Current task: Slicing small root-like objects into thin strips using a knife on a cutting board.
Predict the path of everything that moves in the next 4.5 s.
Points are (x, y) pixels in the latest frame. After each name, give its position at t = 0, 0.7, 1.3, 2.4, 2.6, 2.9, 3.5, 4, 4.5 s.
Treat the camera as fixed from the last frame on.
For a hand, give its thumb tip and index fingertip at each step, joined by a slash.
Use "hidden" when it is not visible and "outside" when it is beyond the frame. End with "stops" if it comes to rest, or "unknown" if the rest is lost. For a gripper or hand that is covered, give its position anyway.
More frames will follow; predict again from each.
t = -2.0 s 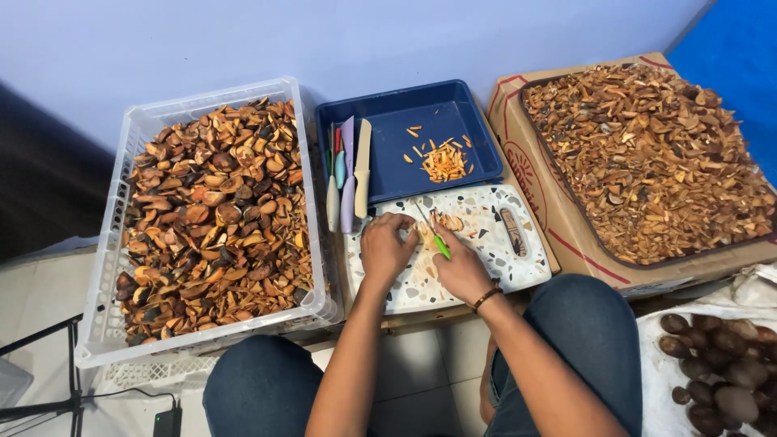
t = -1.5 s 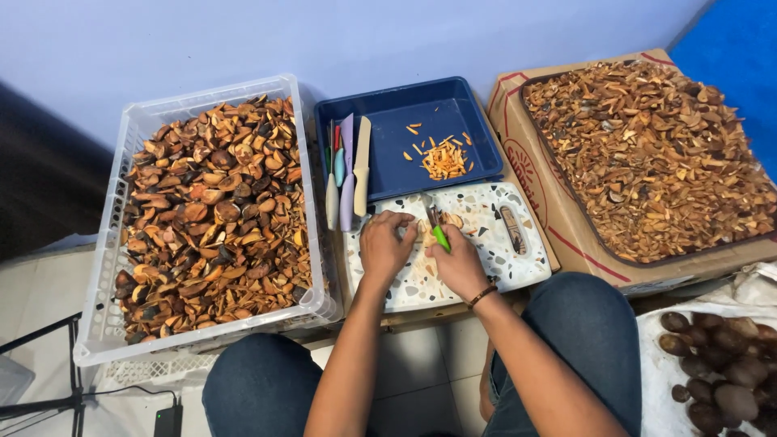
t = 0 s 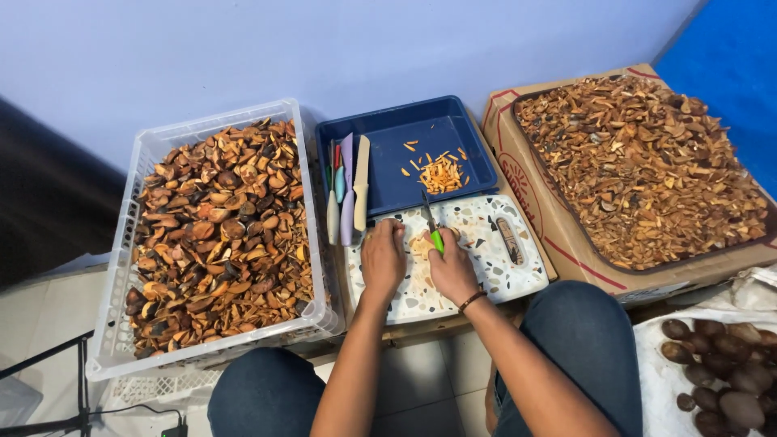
green-handled knife: (433, 231) (433, 231) (431, 231) (420, 248) (419, 247) (418, 249) (416, 247) (438, 260) (465, 219)
left hand: (401, 232)/(401, 230) (413, 241)/(419, 237) (409, 240)/(410, 233) (409, 242)/(407, 242) (408, 243)/(407, 242) (408, 243)/(407, 242) (407, 242)/(407, 243) (412, 242)/(411, 240) (422, 240)/(427, 237)
right hand: (434, 252)/(430, 237) (434, 252)/(429, 237) (432, 252)/(427, 235) (426, 267)/(427, 255) (426, 266)/(428, 256) (423, 266)/(426, 257) (423, 272)/(420, 259) (442, 280)/(442, 262) (462, 235)/(468, 222)

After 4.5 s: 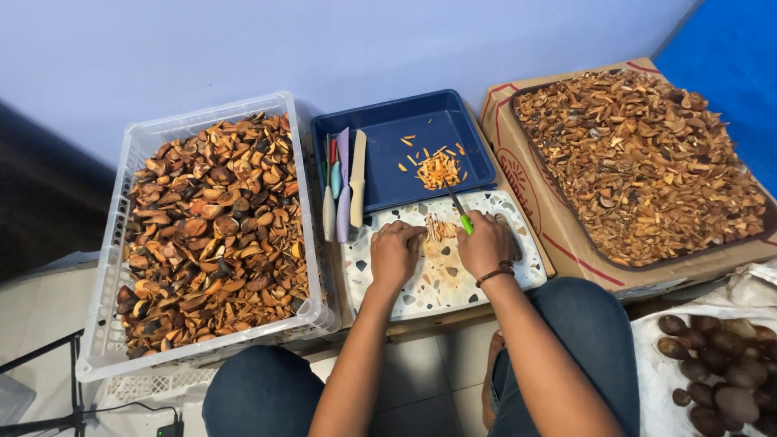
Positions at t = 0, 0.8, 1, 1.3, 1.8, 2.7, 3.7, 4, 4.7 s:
green-handled knife: (463, 215) (450, 215) (435, 228) (415, 251) (442, 242) (434, 247) (426, 253) (425, 252) (428, 261)
small brown root piece: (420, 237) (432, 227) (427, 238) (393, 226) (408, 246) stops
left hand: (419, 237)/(424, 234) (430, 230)/(435, 219) (429, 241)/(427, 232) (399, 233)/(398, 219) (412, 253)/(412, 224) (407, 242)/(414, 228) (413, 243)/(411, 238) stops
right hand: (460, 231)/(466, 218) (433, 241)/(438, 231) (420, 253)/(427, 241) (412, 263)/(416, 261) (437, 250)/(445, 260) (436, 264)/(436, 254) (428, 273)/(433, 259) (426, 273)/(431, 262) (429, 292)/(428, 279)

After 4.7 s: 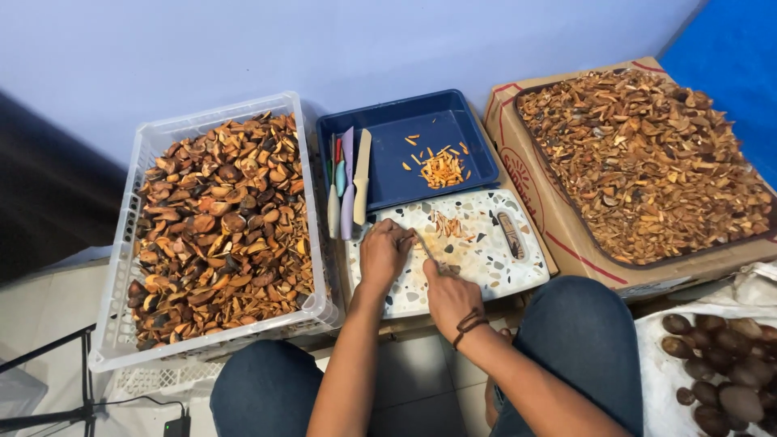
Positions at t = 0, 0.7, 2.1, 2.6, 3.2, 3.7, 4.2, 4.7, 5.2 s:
right hand: (432, 289)/(431, 277) (429, 268)/(435, 257) (439, 273)/(443, 261) (430, 261)/(435, 257) (429, 260)/(434, 255) (424, 262)/(428, 255) (426, 269)/(422, 260) (430, 271)/(436, 256) (428, 271)/(432, 256)

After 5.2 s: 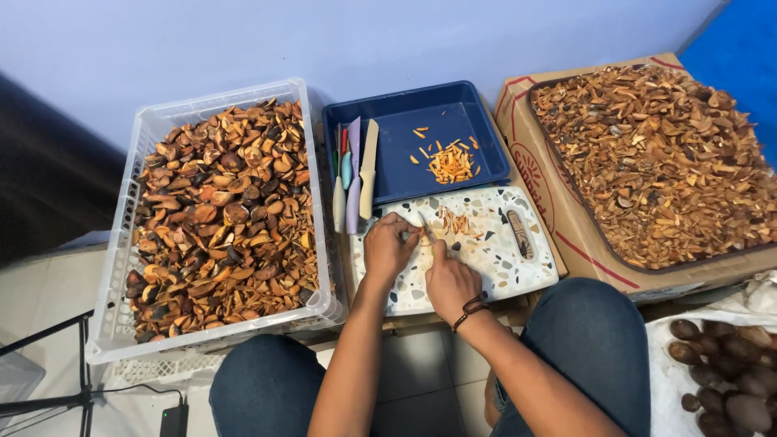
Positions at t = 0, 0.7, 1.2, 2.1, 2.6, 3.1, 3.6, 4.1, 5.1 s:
green-handled knife: (433, 245) (431, 247) (437, 248) (430, 243) (433, 252) (454, 232) (436, 226) (458, 214) (505, 233)
left hand: (420, 237)/(420, 233) (420, 236)/(418, 235) (420, 237)/(419, 235) (418, 238)/(418, 235) (418, 237)/(417, 236) (416, 229)/(419, 229) (413, 233)/(418, 217) stops
right hand: (434, 268)/(438, 253) (435, 270)/(434, 261) (438, 268)/(443, 254) (431, 266)/(432, 254) (441, 278)/(437, 262) (453, 252)/(459, 249) (438, 247)/(444, 242) (450, 236)/(461, 238) (484, 250)/(493, 214)

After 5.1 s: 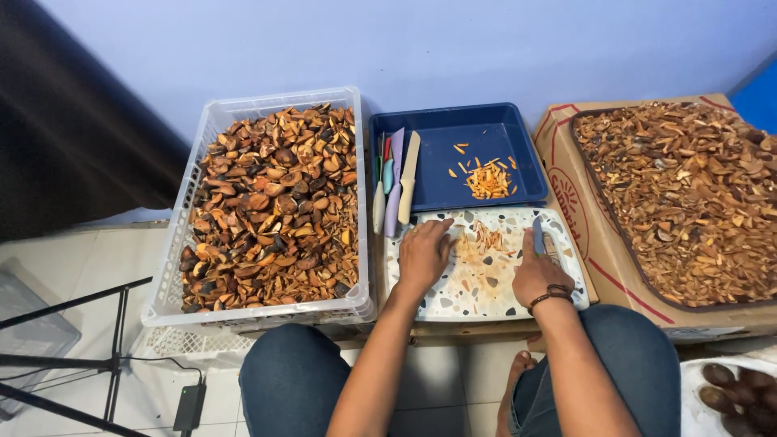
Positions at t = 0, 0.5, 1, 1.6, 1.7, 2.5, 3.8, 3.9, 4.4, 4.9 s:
green-handled knife: (539, 252) (542, 266) (535, 272) (535, 272) (535, 272) (535, 272) (528, 245) (526, 239) (528, 238) (469, 264)
brown root chunk: hidden hidden hidden hidden hidden hidden (448, 234) (451, 248) (450, 248) (439, 252)
left hand: (446, 238)/(452, 223) (485, 229)/(488, 206) (378, 135)/(381, 117) (288, 159)/(301, 133) (284, 162)/(305, 134) (299, 160)/(309, 145) (446, 244)/(456, 229) (447, 261)/(457, 249) (443, 269)/(446, 249) (440, 266)/(433, 256)
right hand: (517, 266)/(529, 232) (498, 275)/(508, 249) (449, 320)/(446, 284) (442, 324)/(436, 287) (441, 323)/(436, 286) (441, 319)/(439, 284) (523, 284)/(532, 231) (527, 281)/(530, 235) (525, 284)/(533, 240) (470, 281)/(476, 273)

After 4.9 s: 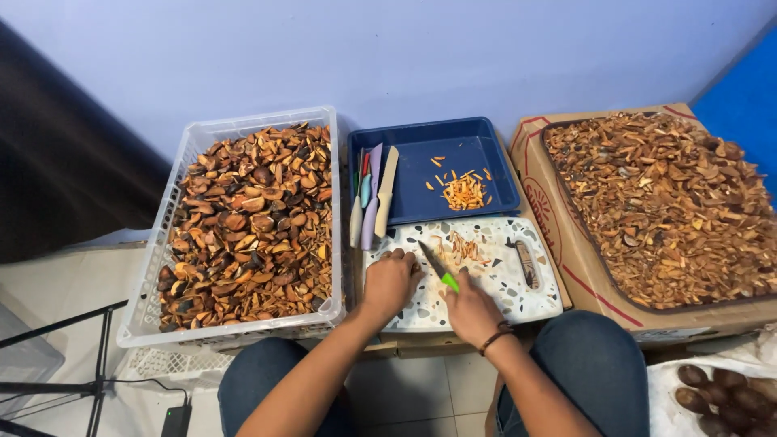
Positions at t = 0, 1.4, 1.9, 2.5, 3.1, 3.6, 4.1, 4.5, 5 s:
green-handled knife: (444, 274) (458, 265) (451, 268) (450, 265) (445, 268) (443, 269) (439, 266) (438, 265) (437, 260)
brown root chunk: (416, 263) (431, 253) stops
left hand: (418, 277)/(411, 267) (430, 262)/(429, 247) (434, 264)/(431, 252) stops
right hand: (446, 292)/(453, 283) (460, 282)/(463, 264) (454, 289)/(453, 263) (452, 284)/(454, 258) (448, 291)/(446, 266) (445, 290)/(444, 269) (442, 289)/(443, 273) stops

